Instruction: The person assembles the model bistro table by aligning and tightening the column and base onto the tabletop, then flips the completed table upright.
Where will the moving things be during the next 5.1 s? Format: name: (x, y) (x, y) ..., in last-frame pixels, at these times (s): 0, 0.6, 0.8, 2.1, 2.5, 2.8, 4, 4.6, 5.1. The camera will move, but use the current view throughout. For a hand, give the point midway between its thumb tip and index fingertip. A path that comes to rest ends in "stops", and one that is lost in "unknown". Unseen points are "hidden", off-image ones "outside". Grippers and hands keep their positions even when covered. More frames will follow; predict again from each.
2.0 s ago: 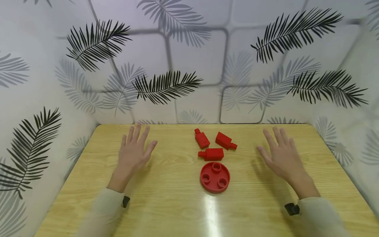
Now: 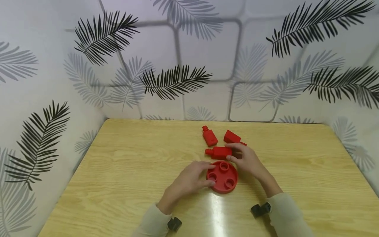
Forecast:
round red tabletop with three sockets: (222, 176) (217, 174) (215, 173) (210, 173) stops
red table leg with threaded tip: (220, 153) (227, 151) (228, 149) (225, 157) (225, 158) (222, 158) (215, 156) (215, 158) (216, 159)
left hand: (214, 170) (210, 168) (208, 168) (203, 166) stops
right hand: (224, 149) (231, 146) (232, 145) (230, 149) (229, 149) (225, 150) (217, 148) (215, 150) (217, 154)

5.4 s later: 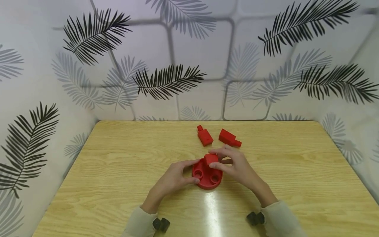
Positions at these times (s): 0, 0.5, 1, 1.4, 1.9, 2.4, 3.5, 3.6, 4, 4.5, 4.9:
right hand: (209, 156) (206, 156) (205, 156) (205, 155) (208, 150) (208, 149) (212, 149) (212, 149) (212, 149) (212, 151) (225, 139)

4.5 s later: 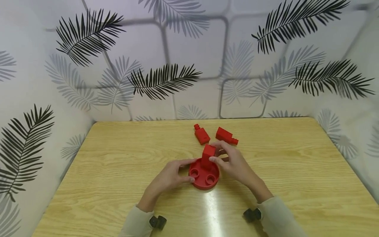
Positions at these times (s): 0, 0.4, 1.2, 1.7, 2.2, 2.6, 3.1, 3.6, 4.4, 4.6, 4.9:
round red tabletop with three sockets: (204, 174) (204, 174) (205, 174) (199, 171) (196, 168) (196, 165) (194, 160) (198, 158) (200, 159) stops
red table leg with threaded tip: (208, 156) (208, 157) (208, 155) (210, 158) (206, 160) (206, 158) (203, 161) (199, 161) (193, 161) stops
red table leg with threaded tip: (225, 136) (225, 136) (224, 134) (228, 137) (229, 139) (228, 140) (226, 143) (228, 147) (225, 148) (224, 149) (221, 148)
left hand: (197, 165) (198, 157) (210, 147) (210, 152) (209, 153) (211, 153) (206, 155) (200, 157) (197, 156) (195, 155) (194, 153)
right hand: (209, 149) (221, 137) (220, 131) (225, 132) (227, 131) (226, 131) (227, 133) (228, 135) (222, 136) stops

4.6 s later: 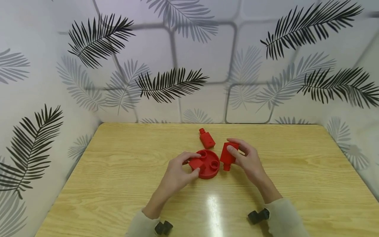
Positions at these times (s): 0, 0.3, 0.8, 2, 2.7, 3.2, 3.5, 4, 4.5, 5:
red table leg with threaded tip: (229, 155) (226, 153) (222, 158) (219, 162) (217, 163) (218, 164) (216, 164) (214, 164) (212, 162) (211, 162)
right hand: (226, 141) (226, 141) (222, 146) (221, 155) (218, 157) (219, 159) (218, 158) (217, 158) (210, 156) (210, 154)

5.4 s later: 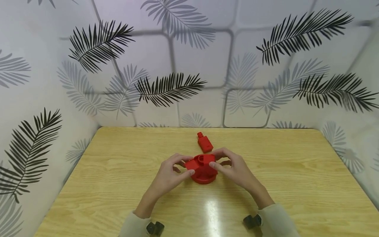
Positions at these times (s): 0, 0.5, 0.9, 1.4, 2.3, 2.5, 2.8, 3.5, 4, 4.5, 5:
left hand: (194, 161) (194, 161) (194, 161) (194, 161) (195, 161) (194, 161) (194, 161) (192, 161) (191, 159) (207, 164) (213, 165)
right hand: (210, 156) (206, 155) (214, 153) (214, 156) (215, 161) (215, 162) (215, 162) (212, 162) (216, 154) (214, 145) (209, 143)

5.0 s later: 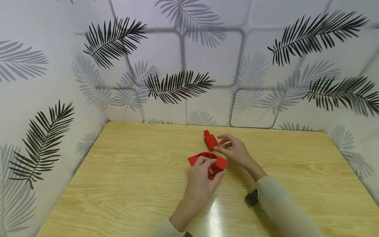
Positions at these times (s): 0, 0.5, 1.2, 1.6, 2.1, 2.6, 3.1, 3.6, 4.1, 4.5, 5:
round red tabletop with three sockets: (207, 166) (207, 166) (207, 166) (211, 166) (213, 167) (213, 167) (216, 169) (215, 170) stops
red table leg with threaded tip: (194, 161) (194, 161) (193, 158) (199, 154) (202, 152) (202, 152) (212, 152) (217, 152) (217, 150) (217, 151) (214, 151)
red table leg with threaded tip: (219, 165) (220, 165) (218, 166) (217, 169) (213, 171) (213, 171) (209, 171) (204, 167) stops
red table leg with threaded tip: (211, 141) (211, 141) (210, 142) (217, 145) (229, 145) (232, 150) (233, 155) (236, 155) (237, 155) (234, 159) (230, 162)
left hand: (219, 163) (220, 163) (217, 164) (214, 166) (212, 166) (215, 166) (210, 166) (205, 160) stops
right hand: (215, 141) (212, 142) (216, 142) (222, 137) (233, 135) (234, 138) (236, 145) (238, 151) (239, 152) (237, 153) (233, 156)

